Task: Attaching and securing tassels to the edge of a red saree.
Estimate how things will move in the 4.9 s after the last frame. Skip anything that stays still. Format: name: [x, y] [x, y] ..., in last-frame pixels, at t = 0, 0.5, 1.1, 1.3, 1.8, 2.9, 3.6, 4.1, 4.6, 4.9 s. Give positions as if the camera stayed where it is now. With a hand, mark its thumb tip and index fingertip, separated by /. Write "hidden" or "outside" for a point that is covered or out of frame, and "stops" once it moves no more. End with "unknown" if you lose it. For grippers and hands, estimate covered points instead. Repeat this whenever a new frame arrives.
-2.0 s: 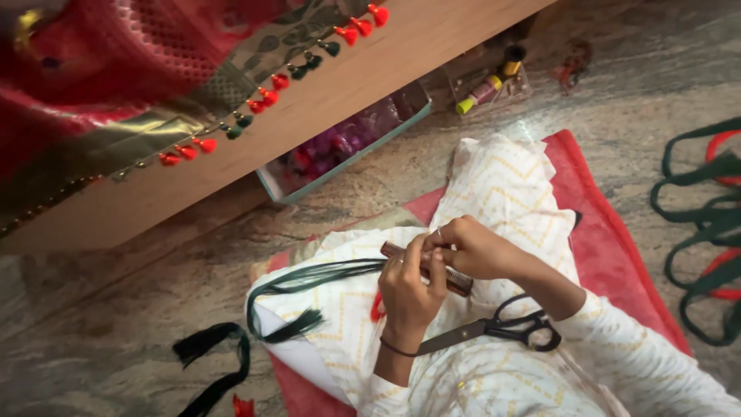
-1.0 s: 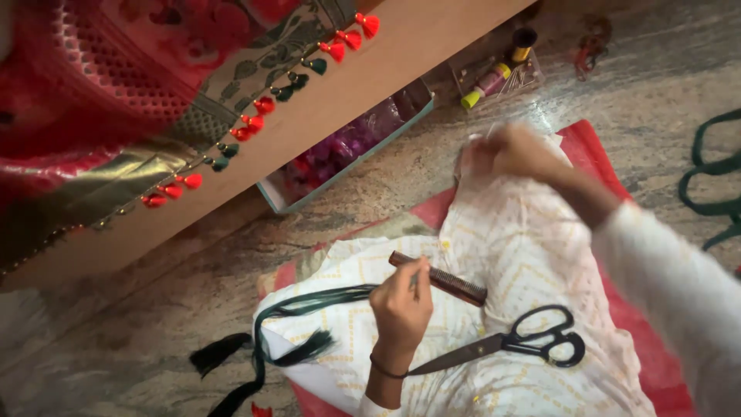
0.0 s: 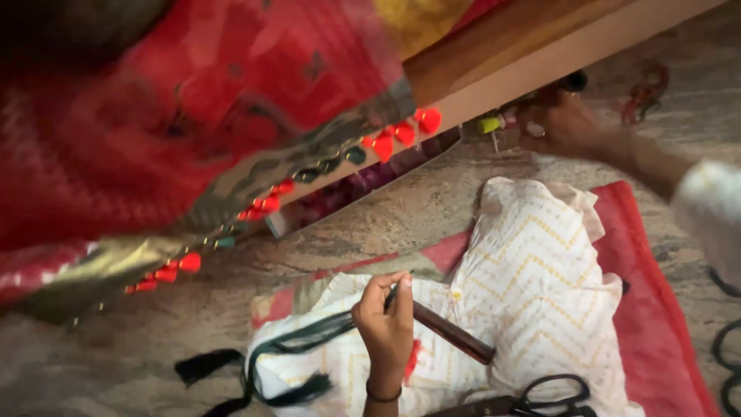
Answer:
dark green thread bundle: [289, 342] [275, 384] outside outside outside outside outside outside outside [273, 403]
metal needle: hidden [451, 306] [442, 366] [434, 374] [377, 364] [407, 401] [418, 407] [412, 380] [407, 355] [404, 342]
left hand: [405, 279]/[402, 276] [408, 317]/[410, 312] [394, 376]/[396, 371] [385, 380]/[389, 377] [352, 375]/[361, 378] outside/[375, 400] [396, 374]/[392, 368] [405, 396]/[382, 383] [397, 380]/[381, 374] [327, 393]/[307, 381]
right hand: [522, 138]/[520, 128] [445, 310]/[454, 311] [431, 367]/[441, 369] [421, 373]/[429, 375] [393, 380]/[390, 372] [401, 378]/[398, 377] [408, 365]/[402, 360] [408, 370]/[403, 367] [416, 362]/[404, 349] [420, 360]/[415, 354]

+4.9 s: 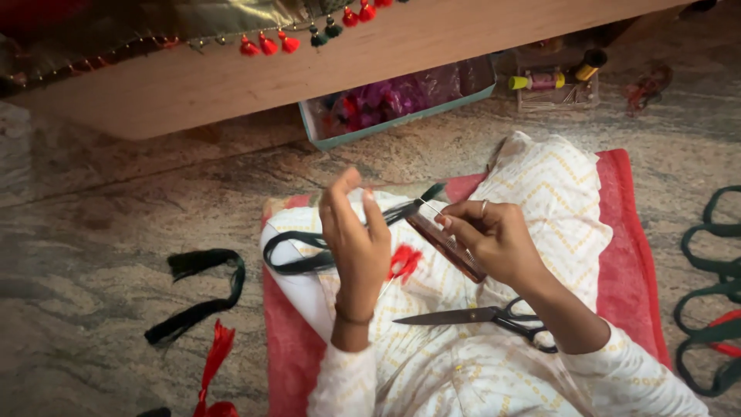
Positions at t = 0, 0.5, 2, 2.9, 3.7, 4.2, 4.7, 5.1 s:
dark green thread bundle: [303, 237] [304, 241] [470, 121] [477, 238] [501, 130] [723, 9] [549, 55] [487, 125]
metal needle: [433, 208] [424, 223] [524, 45] [498, 169] [530, 27] outside [576, 27] [445, 80]
small red thread bunch: [403, 263] [403, 263] [403, 263] [403, 263] [403, 263] [475, 162] [650, 202] [672, 213]
left hand: [379, 196]/[368, 177] [410, 216]/[407, 219] [421, 196]/[423, 186] [478, 198]/[476, 184] [540, 48]/[549, 37] outside [529, 21]/[541, 16] [449, 94]/[461, 87]
right hand: [445, 224]/[439, 223] [433, 232]/[433, 222] [542, 57]/[545, 48] [502, 156]/[494, 152] [474, 220]/[471, 213] [441, 244]/[433, 231] [593, 259]/[588, 243] [475, 306]/[470, 295]

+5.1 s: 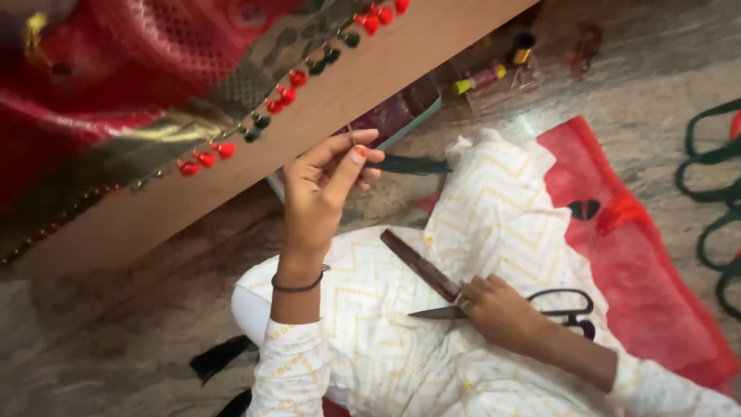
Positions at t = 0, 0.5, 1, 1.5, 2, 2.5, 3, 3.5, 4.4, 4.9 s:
dark green thread bundle: [408, 164] [366, 209] [547, 94] [482, 201] [456, 211] [454, 216] [466, 202] [466, 202] [460, 205] [448, 207]
metal needle: [351, 136] hidden hidden hidden hidden hidden hidden hidden [400, 252] [398, 253]
brown comb: [421, 265] [393, 249] [455, 268] [538, 165] [487, 198] [488, 172] [541, 152] [514, 170] [483, 217] [480, 191]
left hand: [358, 149]/[371, 135] [376, 131]/[393, 117] [490, 137]/[504, 134] [425, 235]/[436, 232] [387, 241]/[391, 234] [414, 249]/[415, 241] [405, 243]/[405, 234] [411, 245]/[412, 239] [403, 248]/[404, 245] [401, 247]/[400, 243]
right hand: [476, 317]/[468, 307] [410, 278]/[413, 257] [472, 281]/[467, 245] [540, 193]/[542, 191] [521, 201]/[524, 190] [518, 181]/[521, 182] [528, 187]/[530, 180] [536, 183]/[537, 175] [526, 200]/[522, 196] [502, 201]/[504, 179]

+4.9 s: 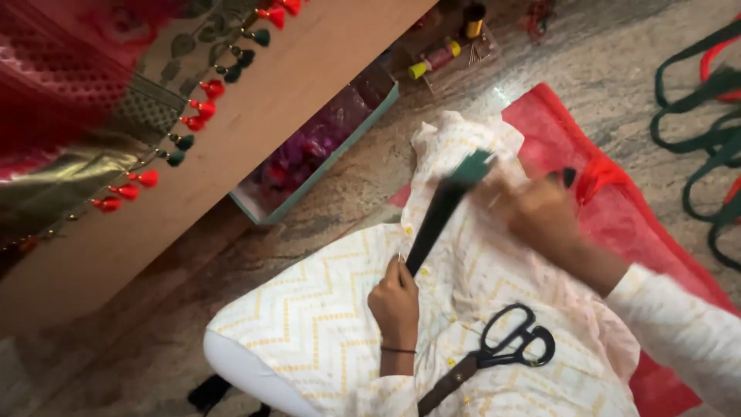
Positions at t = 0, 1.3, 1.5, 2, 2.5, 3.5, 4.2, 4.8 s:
dark green thread bundle: [442, 208] [282, 235] [82, 364] [97, 328] [138, 309] [204, 204] [203, 208] [189, 221]
metal needle: [399, 264] [113, 154] outside outside outside [136, 70] [175, 150] hidden
brown comb: [472, 186] [499, 268] stops
red saree with tassels: [93, 98] [93, 98] [93, 98] [93, 98] [93, 98] outside outside outside
left hand: [401, 257]/[400, 253] [350, 256]/[360, 248] [328, 260]/[332, 257] [52, 222]/[52, 183] [20, 227]/[54, 205] [178, 157]/[180, 149] [175, 170]/[172, 166] [188, 183]/[191, 179]
right hand: [496, 194]/[494, 171] [112, 138]/[106, 117] unknown

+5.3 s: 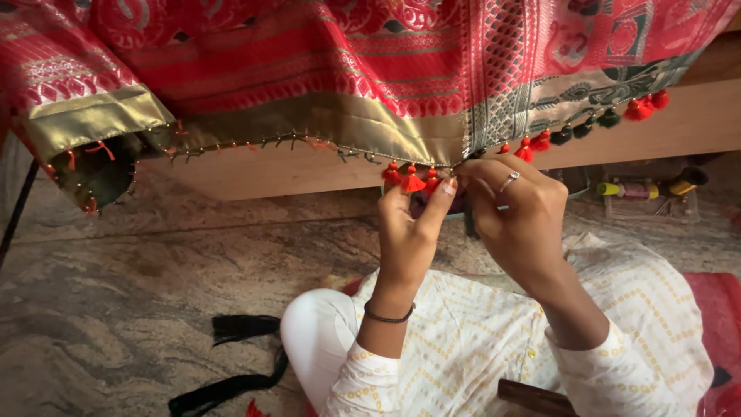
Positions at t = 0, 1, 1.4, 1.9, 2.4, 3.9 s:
red saree with tassels: [342, 75] [353, 76] [354, 76] [355, 79] [357, 80] [356, 73]

